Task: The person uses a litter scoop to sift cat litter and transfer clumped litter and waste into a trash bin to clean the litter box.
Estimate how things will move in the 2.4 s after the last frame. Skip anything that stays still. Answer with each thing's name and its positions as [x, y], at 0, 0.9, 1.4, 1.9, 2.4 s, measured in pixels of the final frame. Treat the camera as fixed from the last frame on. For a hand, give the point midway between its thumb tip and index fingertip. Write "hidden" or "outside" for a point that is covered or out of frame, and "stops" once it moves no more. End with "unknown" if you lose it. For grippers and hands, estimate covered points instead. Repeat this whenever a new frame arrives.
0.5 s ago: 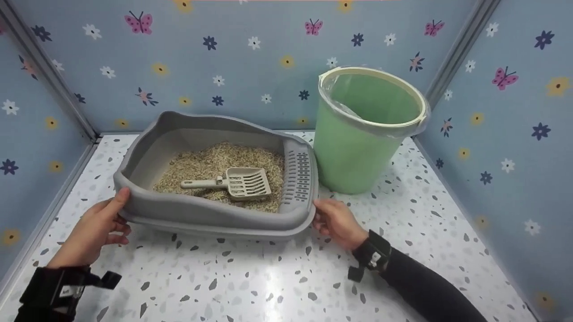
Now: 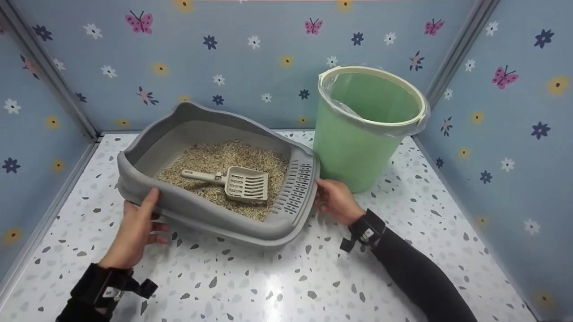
gray plastic litter box: [218, 175] [224, 180] [227, 181] [234, 179] [237, 178]
left hand: [145, 187] [171, 190] [165, 184] [163, 181] [175, 185]

